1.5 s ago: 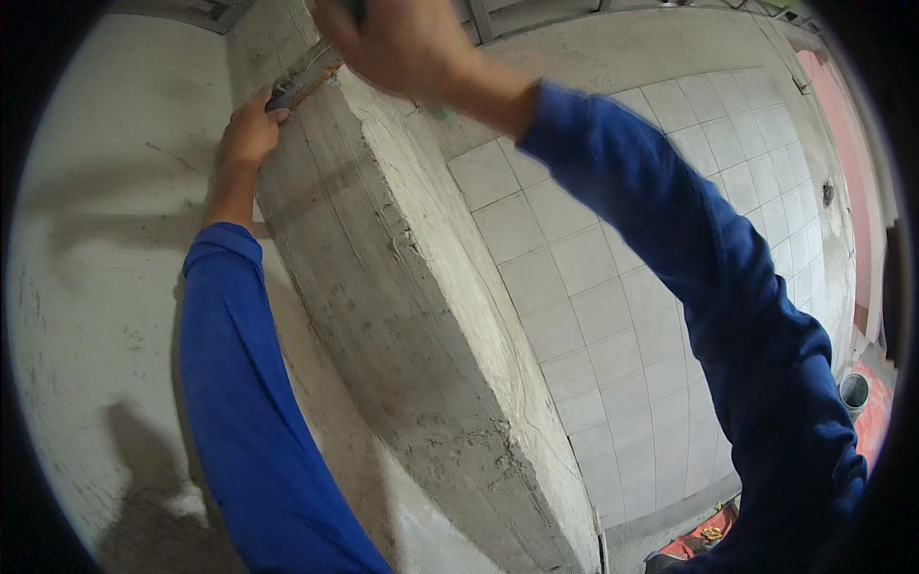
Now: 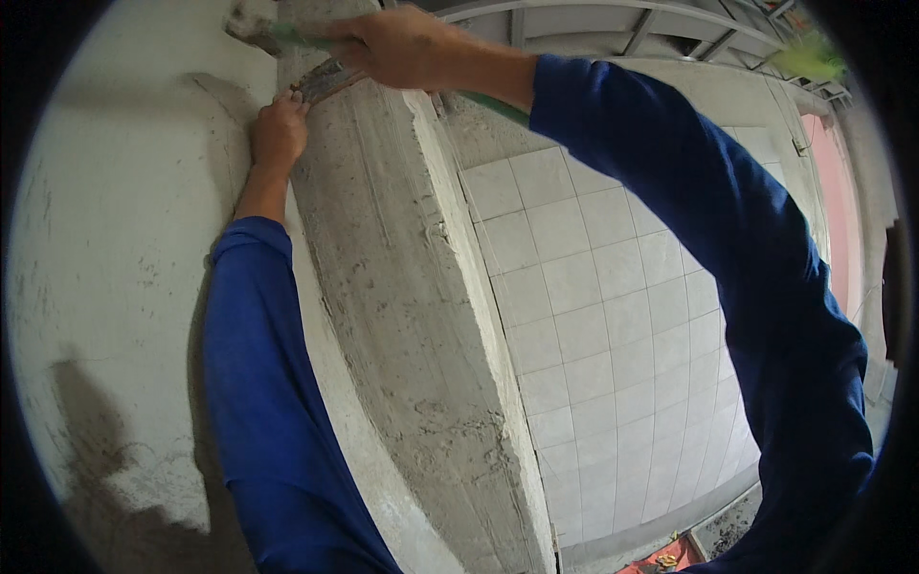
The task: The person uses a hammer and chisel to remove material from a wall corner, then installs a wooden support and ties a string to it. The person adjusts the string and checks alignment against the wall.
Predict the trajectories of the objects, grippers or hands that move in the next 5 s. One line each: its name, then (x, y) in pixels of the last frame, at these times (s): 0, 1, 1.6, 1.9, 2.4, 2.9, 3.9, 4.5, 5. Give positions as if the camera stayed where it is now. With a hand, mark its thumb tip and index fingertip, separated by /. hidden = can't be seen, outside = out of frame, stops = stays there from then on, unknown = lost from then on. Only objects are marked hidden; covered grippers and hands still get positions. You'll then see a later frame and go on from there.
claw hammer with green handle: (327, 43) (759, 304) (614, 474) (612, 506) (633, 509) (639, 515) (680, 536) (677, 566) outside
thin white string: hidden (537, 445) (515, 423) (452, 406) (455, 498) (431, 498) outside outside hidden
left hand: (303, 103)/(296, 96) (335, 106)/(304, 91) (424, 175)/(388, 178) (413, 273)/(371, 270) (469, 409)/(444, 406) (434, 436)/(429, 426) (509, 572)/outside outside outside
right hand: (341, 51)/(319, 32) (746, 364)/(760, 306) (630, 486)/(622, 469) (635, 508)/(622, 495) (655, 508)/(639, 500) (660, 517)/(646, 509) (688, 536)/(677, 532) (685, 566)/(673, 564) outside

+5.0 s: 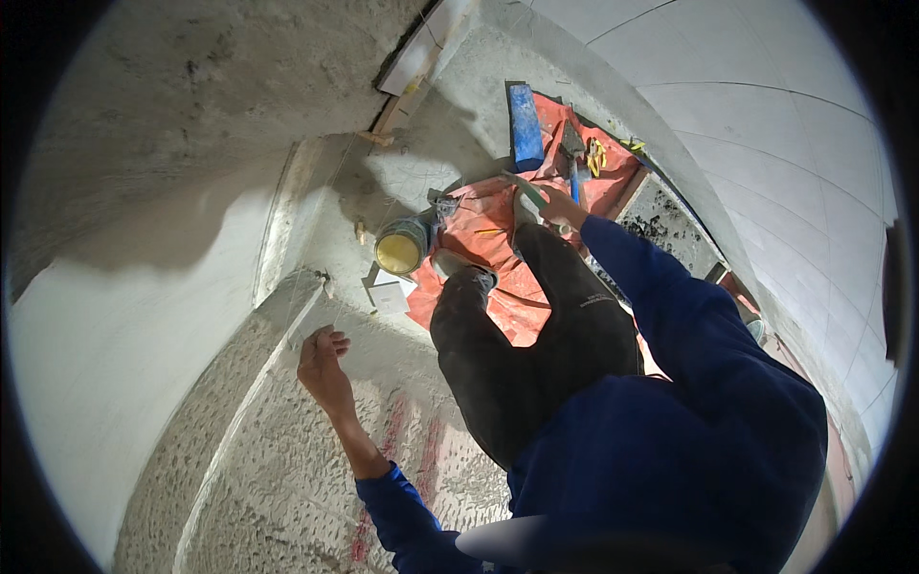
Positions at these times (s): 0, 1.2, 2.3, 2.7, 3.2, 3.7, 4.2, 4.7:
claw hammer with green handle: (534, 197) (507, 143) stops
thin white string: hidden (377, 214) (168, 170) (164, 306) (316, 121) (331, 133) (304, 120) (334, 194)
left hand: (322, 335)/(332, 328) (352, 213)/(355, 210) unknown
right hand: (542, 213)/(535, 188) (522, 128)/(526, 113) (593, 53)/(594, 29) (221, 227)/(198, 212) (284, 252)/(269, 242) (383, 199)/(352, 156) (273, 187)/(261, 184) (375, 212)/(369, 203)

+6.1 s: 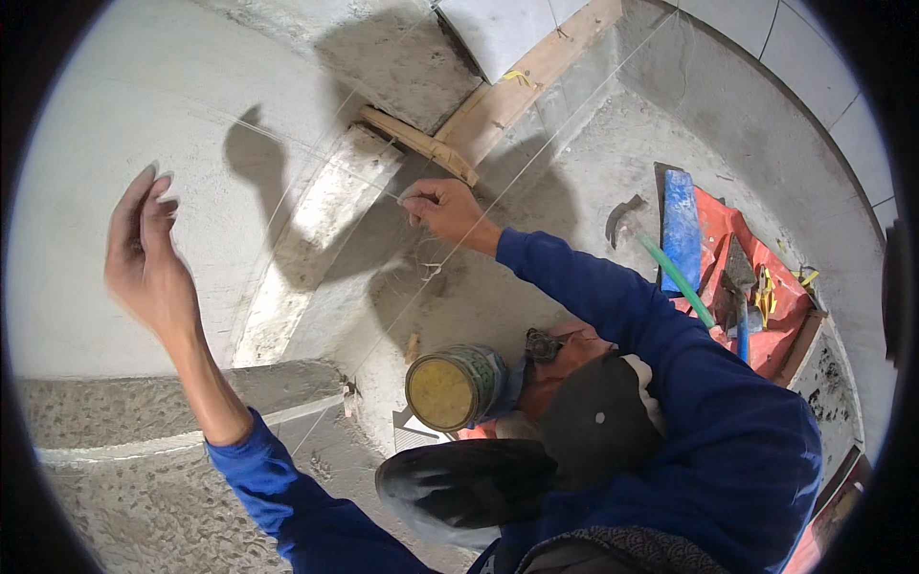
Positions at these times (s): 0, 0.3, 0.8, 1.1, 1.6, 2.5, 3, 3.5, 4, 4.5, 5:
thin white string: (381, 189) (406, 175) (412, 187) (397, 192) (401, 185) (436, 169) (416, 223) (437, 212) (449, 201) (462, 190) (464, 193)
left hand: (183, 195)/(189, 175) (292, 272)/(303, 253) (158, 467)/(149, 409) (202, 458)/(201, 411) (240, 445)/(248, 412) (417, 152)/(415, 150) (420, 166)/(419, 158) (437, 148)/(431, 148) (441, 146)/(443, 140) (461, 152)/(452, 146) (457, 150)/(459, 148)
right hand: (403, 201)/(405, 211) (429, 190)/(431, 196) (439, 193)/(441, 199) (440, 190)/(440, 196) (440, 185)/(439, 194) (458, 185)/(469, 211) (426, 230)/(437, 247) (443, 232)/(459, 251) (459, 221)/(467, 237) (475, 208)/(491, 228) (478, 210)/(492, 228)

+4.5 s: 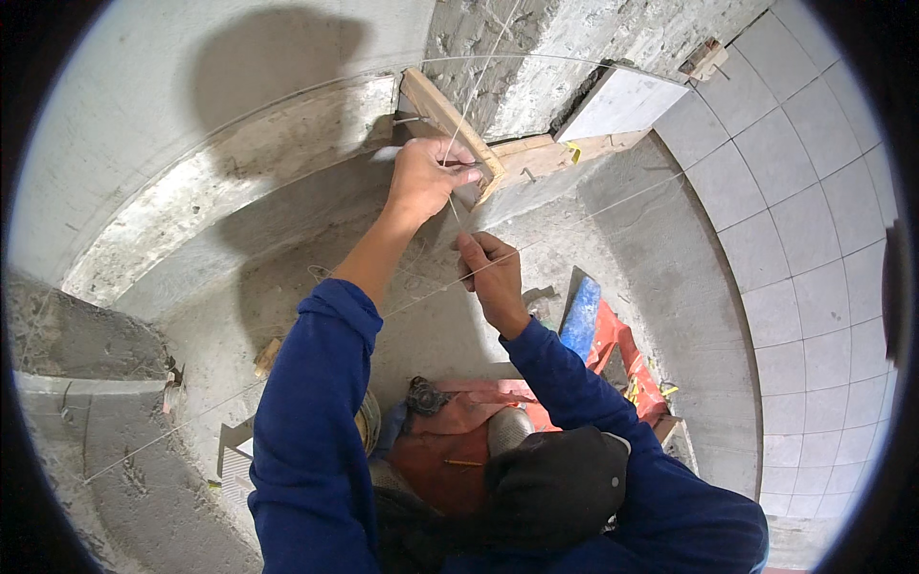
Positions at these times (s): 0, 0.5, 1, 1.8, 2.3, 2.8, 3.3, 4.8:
thin white string: (454, 210) (454, 214) (446, 213) (387, 166) (392, 181) (389, 178) (372, 179) (420, 178)
left hand: (475, 174)/(467, 163) (476, 171)/(472, 169) (458, 192)/(457, 192) (475, 25)/(515, 29) (370, 174)/(384, 166) (371, 178)/(373, 178) (370, 151)/(378, 149) (395, 140)/(403, 140)
right hand: (462, 235)/(460, 262) (462, 238)/(459, 262) (456, 233)/(445, 239) (396, 201)/(385, 206) (396, 198)/(382, 209) (392, 187)/(385, 187) (379, 212)/(368, 206) (414, 191)/(409, 195)

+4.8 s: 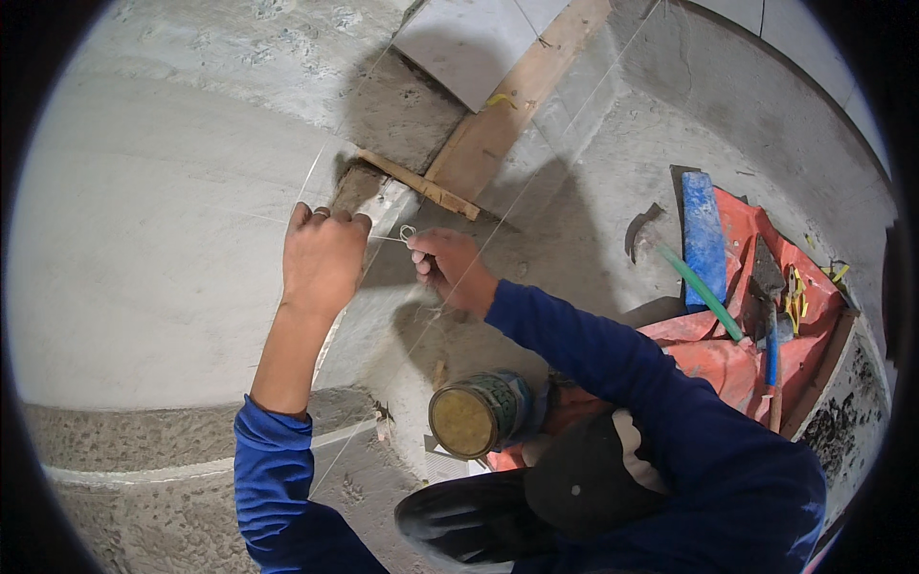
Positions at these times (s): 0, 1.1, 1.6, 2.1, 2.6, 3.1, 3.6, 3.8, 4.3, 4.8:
thin white string: (399, 238) (367, 276) (353, 276) (366, 245) (368, 251) (341, 243) (352, 242) (352, 242) (357, 239) (385, 239)
left hand: (349, 245)/(354, 240) (320, 268)/(326, 260) (308, 266)/(312, 258) (326, 251)/(329, 247) (321, 250)/(327, 248) (328, 239)/(332, 233) (337, 253)/(345, 245) (343, 250)/(350, 244) (347, 235)/(348, 232) (353, 236)/(358, 232)
right hand: (413, 241)/(415, 245) (408, 307)/(368, 261) (410, 268)/(396, 243) (386, 248)/(383, 247) (387, 255)/(380, 253) (350, 245)/(339, 246) (359, 242)/(359, 243) (358, 243)/(358, 241) (361, 246)/(361, 250) (392, 231)/(392, 235)

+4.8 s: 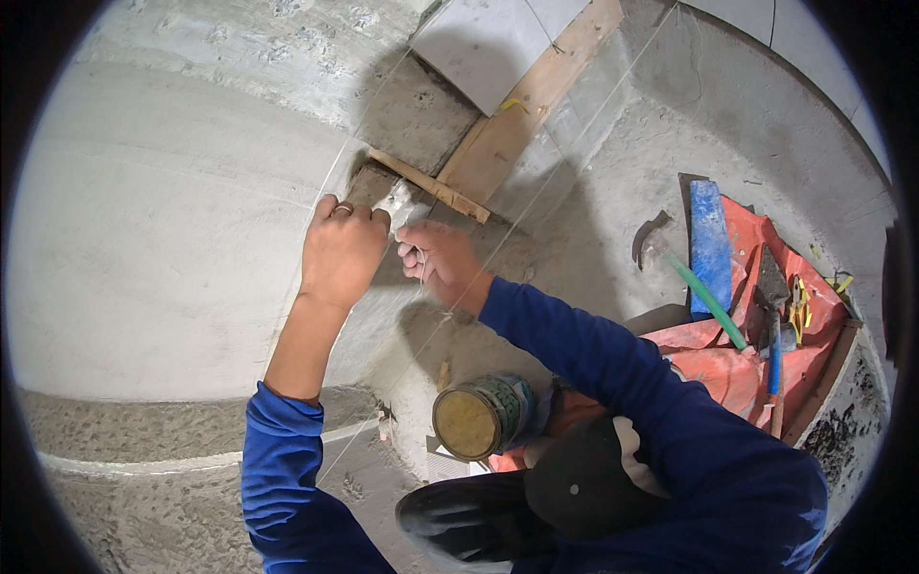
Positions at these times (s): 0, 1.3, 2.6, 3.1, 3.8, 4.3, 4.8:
thin white string: (395, 240) (427, 213) (436, 190) (437, 192) (460, 195) (440, 195) (444, 200)
left hand: (364, 236)/(368, 232) (404, 221)/(409, 217) (415, 196)/(422, 191) (413, 199)/(423, 192) (413, 198)/(422, 193) (417, 201)/(426, 192) (416, 213)/(427, 202)
right hand: (403, 232)/(402, 236) (433, 220)/(433, 226) (446, 180)/(445, 190) (446, 173)/(448, 183) (467, 158)/(461, 165) (449, 128)/(450, 146) (459, 131)/(464, 153)

